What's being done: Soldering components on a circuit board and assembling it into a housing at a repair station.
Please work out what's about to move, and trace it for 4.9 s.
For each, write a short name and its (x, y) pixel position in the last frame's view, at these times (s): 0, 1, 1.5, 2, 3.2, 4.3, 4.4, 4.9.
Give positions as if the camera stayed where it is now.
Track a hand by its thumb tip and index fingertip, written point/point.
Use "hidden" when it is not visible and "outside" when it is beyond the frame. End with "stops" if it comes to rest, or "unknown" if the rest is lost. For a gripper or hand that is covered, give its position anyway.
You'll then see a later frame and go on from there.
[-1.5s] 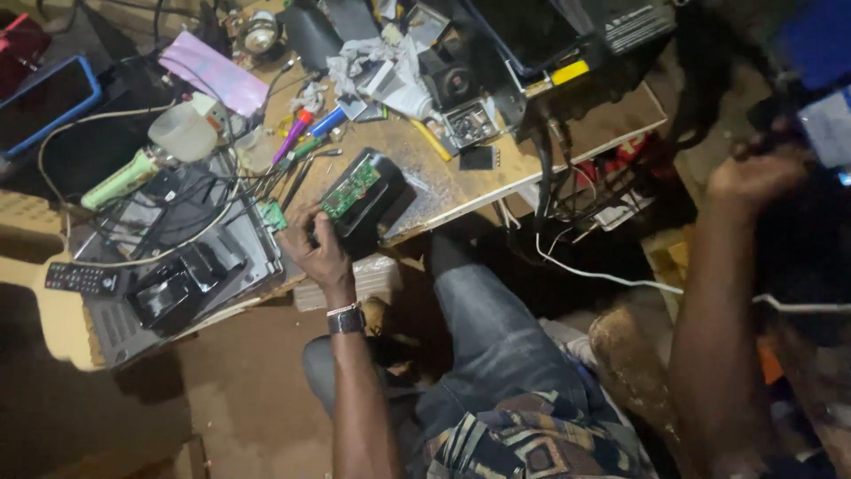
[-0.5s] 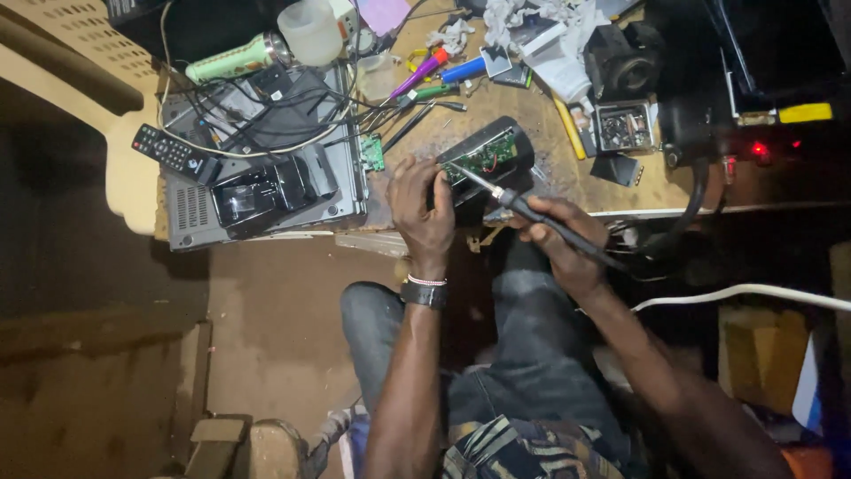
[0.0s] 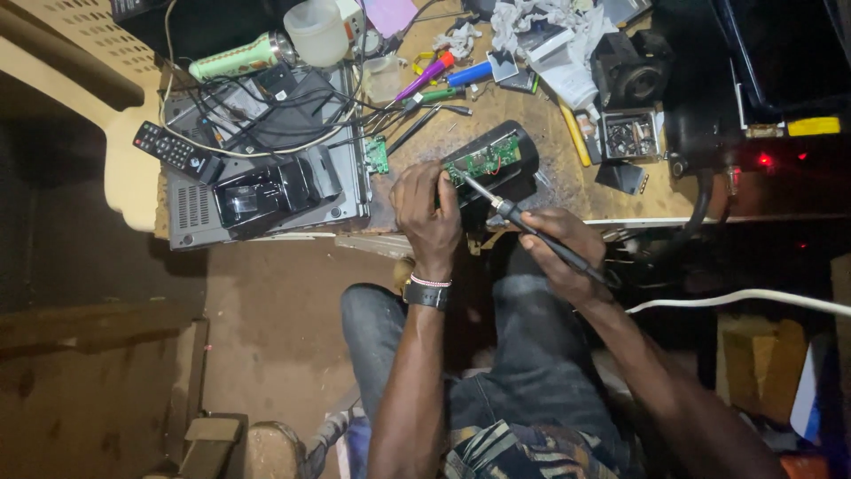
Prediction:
right hand: (525, 236)/(526, 216) (511, 241)/(512, 222) (509, 245)/(505, 229) (510, 246)/(504, 231) (513, 246)/(504, 234) (522, 244)/(522, 224) stops

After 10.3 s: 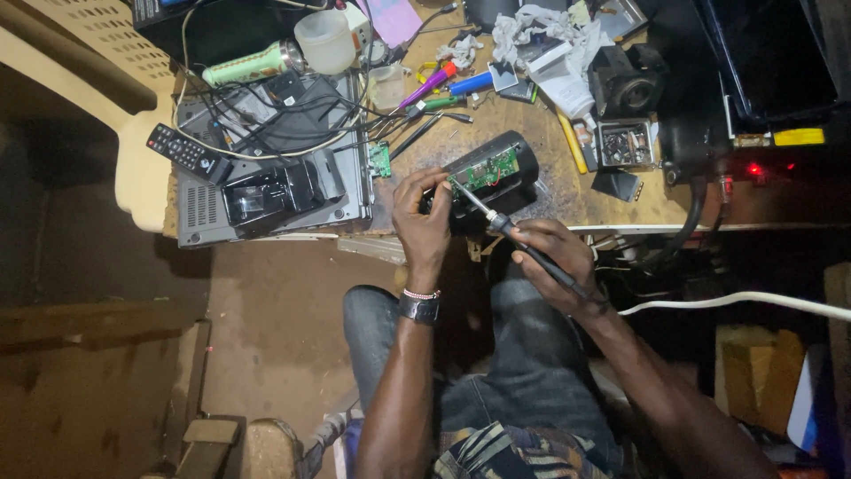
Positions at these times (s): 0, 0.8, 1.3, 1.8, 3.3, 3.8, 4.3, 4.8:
right hand: (515, 252)/(512, 232) (513, 252)/(509, 234) (513, 252)/(509, 234) (514, 252)/(508, 234) (515, 258)/(501, 250) (514, 259)/(501, 249) (516, 250)/(510, 237) (517, 248)/(514, 233)

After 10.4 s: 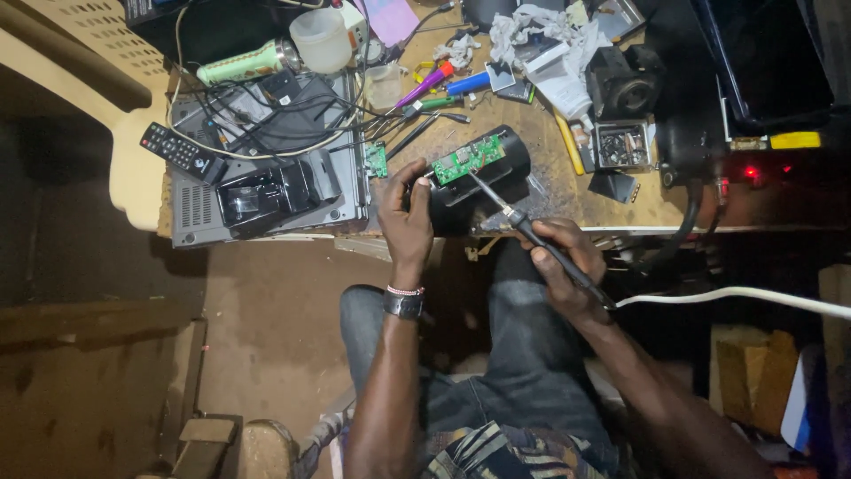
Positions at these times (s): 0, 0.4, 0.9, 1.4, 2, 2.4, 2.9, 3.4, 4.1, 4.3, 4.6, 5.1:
soldering iron with black handle: (532, 233) (530, 236) (533, 234) (531, 234) (500, 253) (436, 239) (456, 285) (472, 292) (478, 277) stops
black cylindrical speaker housing: (479, 170) (469, 170) (432, 159) (423, 154) stops
long green circuit board: (468, 158) (464, 155) (422, 143) (414, 136) stops
small metal blade: (537, 186) (537, 186) (537, 186) (537, 186) (537, 186) (537, 186) (532, 186) (523, 194) (481, 226) stops
left hand: (423, 180)/(423, 160) (462, 207)/(407, 158) (432, 199)/(379, 160) (427, 195)/(360, 163) (489, 238)/(498, 243) (429, 219)/(442, 219) (465, 288)/(470, 287) (479, 300)/(485, 296) (481, 276)/(479, 278) stops
right hand: (540, 248)/(537, 224) (535, 251)/(534, 229) (537, 248)/(537, 227) (533, 247)/(529, 221) (521, 294)/(507, 240) (448, 354)/(451, 351) (534, 196)/(541, 188) (530, 199)/(537, 201) (485, 220)/(486, 221) stops

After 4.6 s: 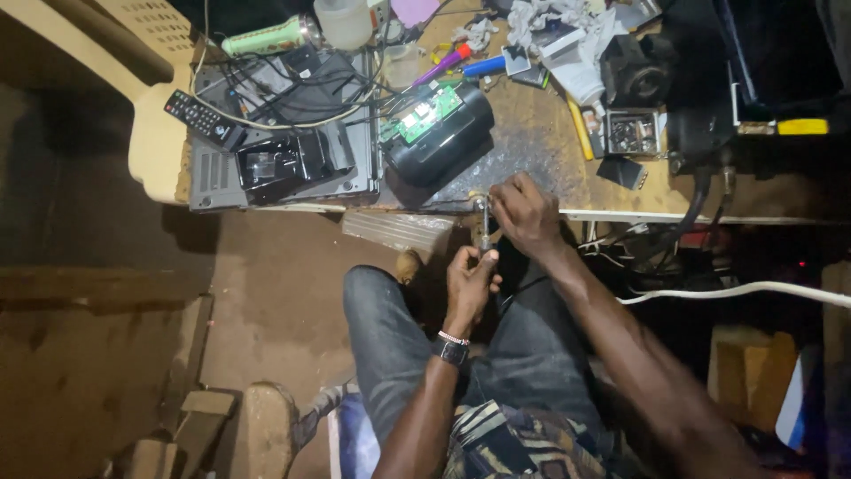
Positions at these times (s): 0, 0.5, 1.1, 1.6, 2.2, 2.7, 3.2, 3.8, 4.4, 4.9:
left hand: (493, 254)/(486, 256) (492, 254)/(490, 255) (485, 253)/(498, 256) (484, 252)/(505, 255) (483, 253)/(507, 257) (482, 252)/(505, 257) (483, 253)/(505, 255) (498, 263)/(491, 258) stops

